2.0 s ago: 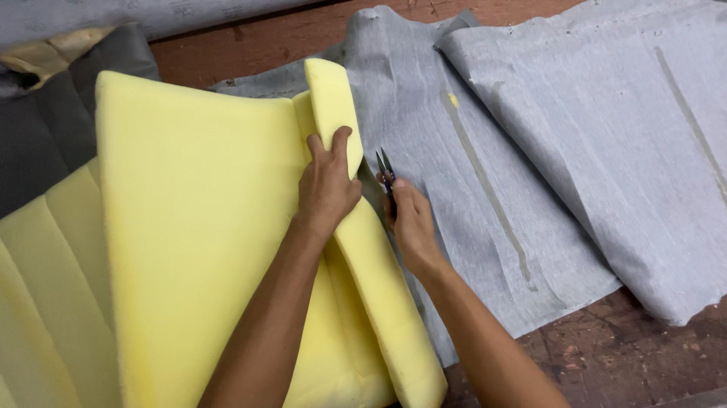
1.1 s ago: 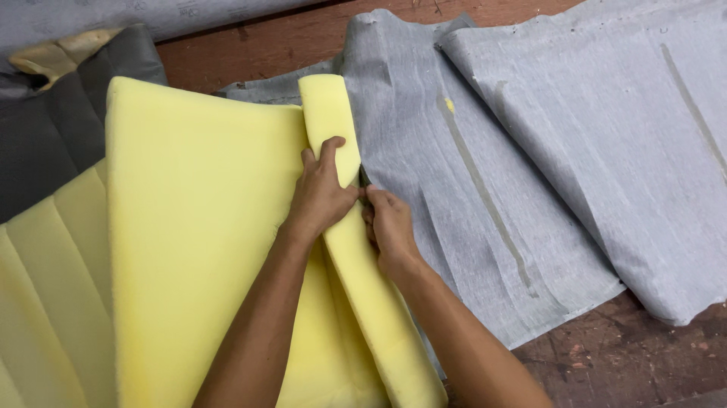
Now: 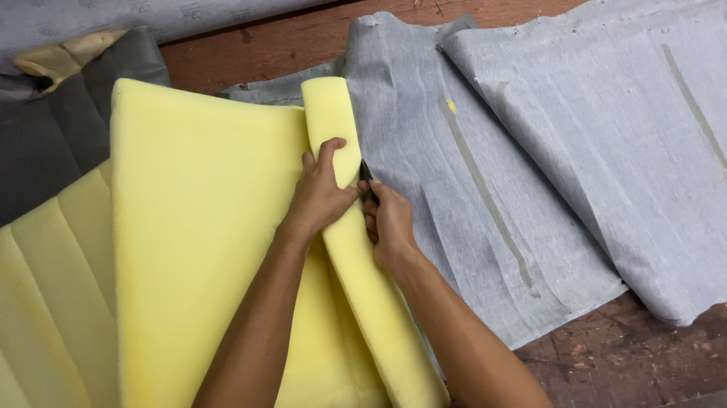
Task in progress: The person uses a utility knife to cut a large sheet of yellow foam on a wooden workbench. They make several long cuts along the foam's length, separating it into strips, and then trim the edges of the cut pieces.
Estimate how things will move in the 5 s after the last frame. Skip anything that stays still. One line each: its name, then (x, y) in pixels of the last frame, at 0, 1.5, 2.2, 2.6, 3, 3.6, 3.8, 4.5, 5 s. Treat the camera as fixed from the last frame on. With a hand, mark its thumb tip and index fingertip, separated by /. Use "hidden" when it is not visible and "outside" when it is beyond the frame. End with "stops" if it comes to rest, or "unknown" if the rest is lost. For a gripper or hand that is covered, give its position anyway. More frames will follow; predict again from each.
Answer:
small dark blue thread snips: (367, 179) (362, 164) (362, 158) (358, 155) (357, 155) (356, 140) (358, 145) (354, 146) (351, 140)
left hand: (350, 191)/(338, 140) (346, 193)/(336, 145) (341, 197)/(335, 145) (348, 193)/(336, 146) (347, 176)/(331, 148) (332, 141)/(324, 111) (332, 142)/(323, 113) stops
right hand: (375, 183)/(359, 188) (367, 164)/(355, 172) (368, 161)/(355, 169) (364, 153)/(354, 163) (363, 158)/(351, 164) (364, 141)/(350, 146) (365, 143)/(351, 149) (361, 149)/(350, 161) (357, 142)/(347, 151)

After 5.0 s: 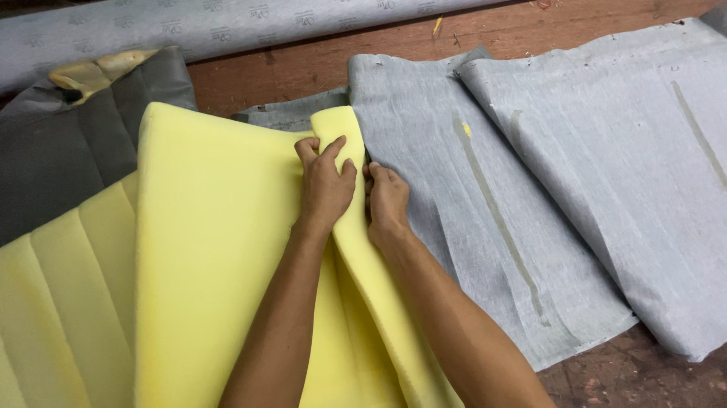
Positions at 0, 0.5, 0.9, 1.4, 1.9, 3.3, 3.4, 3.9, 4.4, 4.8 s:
yellow foam sheet: (268, 270) (267, 272) (269, 269) (269, 272) (266, 272) (268, 228) (268, 224) (283, 216) (290, 206) (292, 207)
small dark blue thread snips: (368, 163) (366, 161) (366, 160) (363, 155) (382, 189) (416, 138) (414, 137) (398, 145) stops
left hand: (350, 162)/(340, 141) (343, 166)/(338, 141) (343, 167)/(337, 142) (343, 168)/(335, 142) (330, 188)/(333, 156) (396, 135)/(377, 129) (392, 133)/(376, 129) (386, 129)/(377, 136) (387, 124)/(380, 131) (384, 133)/(379, 122)
right hand: (373, 165)/(363, 174) (373, 165)/(361, 173) (371, 165)/(360, 174) (367, 158)/(357, 166) (393, 195)/(388, 199) (417, 143)/(419, 140) (416, 141)/(417, 136) (397, 149)/(400, 132) (399, 150)/(398, 131) (401, 151)/(399, 124)

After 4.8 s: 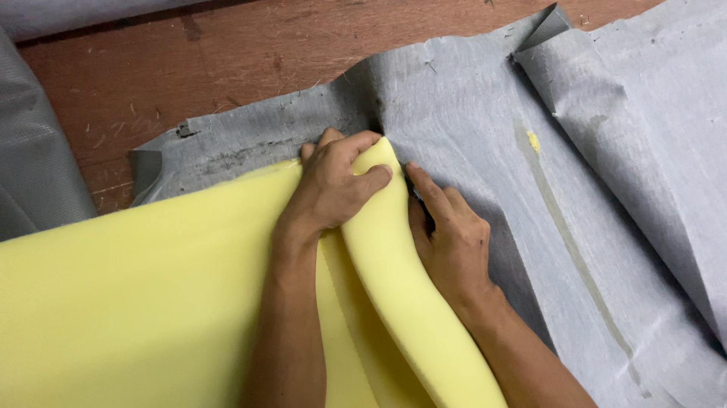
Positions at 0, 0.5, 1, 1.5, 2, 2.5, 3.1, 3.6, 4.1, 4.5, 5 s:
yellow foam sheet: (241, 304) (240, 305) (241, 307) (241, 302) (244, 304) (241, 304) (238, 302) (216, 321) outside (211, 355) (116, 398)
small dark blue thread snips: (415, 193) (413, 189) (412, 188) (407, 179) (403, 178) (407, 180) (401, 178) (417, 169) (450, 237) outside outside
left hand: (388, 172)/(379, 142) (384, 174)/(381, 146) (386, 176)/(379, 143) (377, 178)/(378, 143) (378, 182)/(377, 144) (374, 186)/(377, 147) (371, 191)/(375, 151) (356, 200)/(371, 172) (291, 295)/(240, 233) outside outside
right hand: (415, 203)/(415, 165) (413, 201)/(415, 165) (411, 197)/(414, 156) (411, 193)/(416, 158) (406, 191)/(408, 150) (408, 189)/(412, 152) (402, 187)/(404, 150) (414, 179)/(420, 146) (426, 247)/(440, 252) outside outside

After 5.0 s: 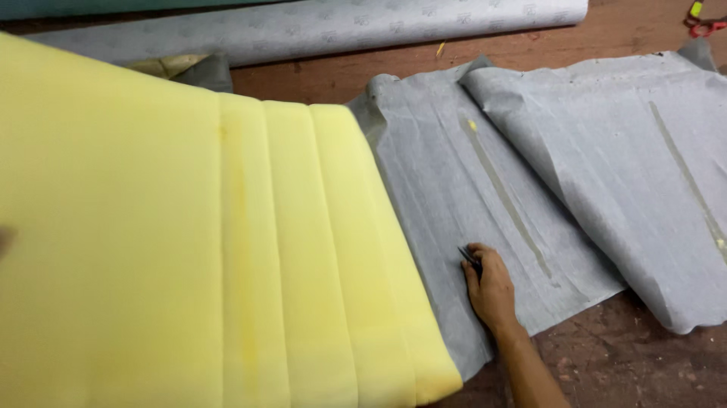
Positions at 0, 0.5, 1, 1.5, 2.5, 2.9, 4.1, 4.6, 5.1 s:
yellow foam sheet: (210, 244) (272, 250) (282, 258) (281, 254) (316, 222) (315, 227) (336, 242) (331, 247) (328, 241)
small dark blue thread snips: (471, 260) (467, 285) (490, 292) (406, 199) (499, 173) (501, 174) (504, 260) (502, 268) (537, 300)
left hand: (109, 249)/(40, 210) (442, 283)/(445, 258) (414, 266)/(407, 231) (404, 280)/(399, 248) (402, 187)/(390, 168) (449, 245)/(450, 223) (455, 274)/(463, 251) (466, 341)/(480, 315) (468, 372)/(487, 348)
right hand: (464, 261)/(474, 254) (453, 294)/(457, 286) (477, 296)/(487, 300) (405, 208)/(405, 192) (494, 176)/(500, 160) (496, 177)/(501, 164) (497, 261)/(502, 239) (497, 270)/(505, 253) (523, 314)/(522, 286)

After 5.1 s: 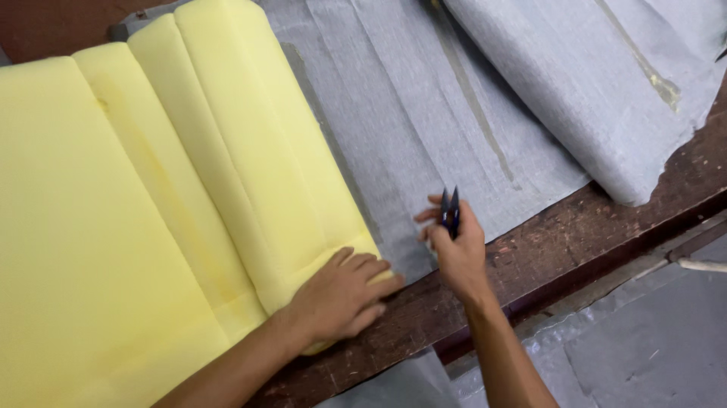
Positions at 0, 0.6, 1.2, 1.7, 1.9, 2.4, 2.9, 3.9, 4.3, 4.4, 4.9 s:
yellow foam sheet: (170, 204) (152, 216) (142, 227) (160, 214) (158, 215) (155, 220) (152, 221) (158, 220) (152, 218) (156, 218) (161, 215)
small dark blue thread snips: (450, 213) (418, 287) (395, 303) (400, 299) (401, 299) (396, 330) (389, 339) (385, 330) stops
left hand: (385, 310)/(403, 278) (375, 298)/(384, 285) (382, 295)/(372, 291) (366, 299)/(373, 294) (366, 299)/(370, 294) (363, 307)/(367, 299) (362, 307)/(365, 299) (363, 310)/(364, 302) (369, 311)/(363, 301) (369, 314)/(364, 303) (363, 313)/(361, 304)
right hand: (437, 231)/(434, 201) (402, 288)/(402, 304) (377, 306)/(375, 319) (381, 301)/(376, 309) (384, 301)/(381, 312) (408, 318)/(377, 329) (399, 326)/(374, 341) (394, 320)/(375, 332) (388, 318)/(368, 330) stops

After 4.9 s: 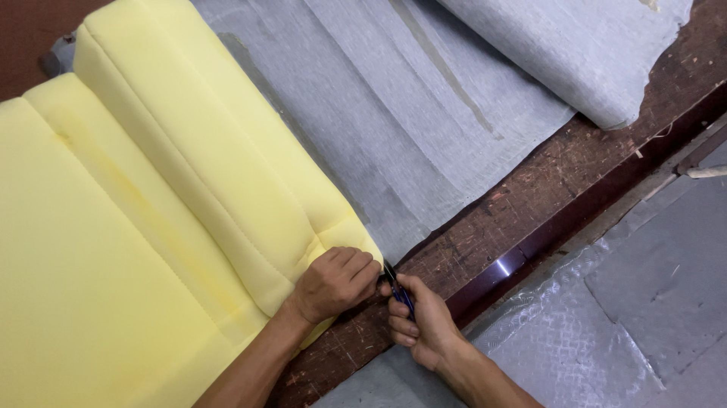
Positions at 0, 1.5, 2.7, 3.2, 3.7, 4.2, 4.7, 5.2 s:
yellow foam sheet: (148, 221) (136, 237) (134, 243) (135, 233) (143, 227) (146, 224) stops
small dark blue thread snips: (398, 290) (414, 268) (385, 269) (386, 263) (385, 263) (384, 263) (382, 263) (380, 255)
left hand: (376, 276)/(372, 268) (375, 266)/(373, 253) (363, 256)/(357, 245) (361, 259)/(357, 253) (362, 264)/(356, 256) (364, 264)/(358, 256) (366, 271)/(360, 258) (366, 275)/(360, 264)
right hand: (404, 277)/(386, 293) (399, 274)/(418, 241) (384, 279)/(390, 262) (385, 273)/(387, 257) (382, 271)/(387, 252) (381, 270)/(385, 256) (381, 271)/(386, 252) (379, 265)/(384, 246)

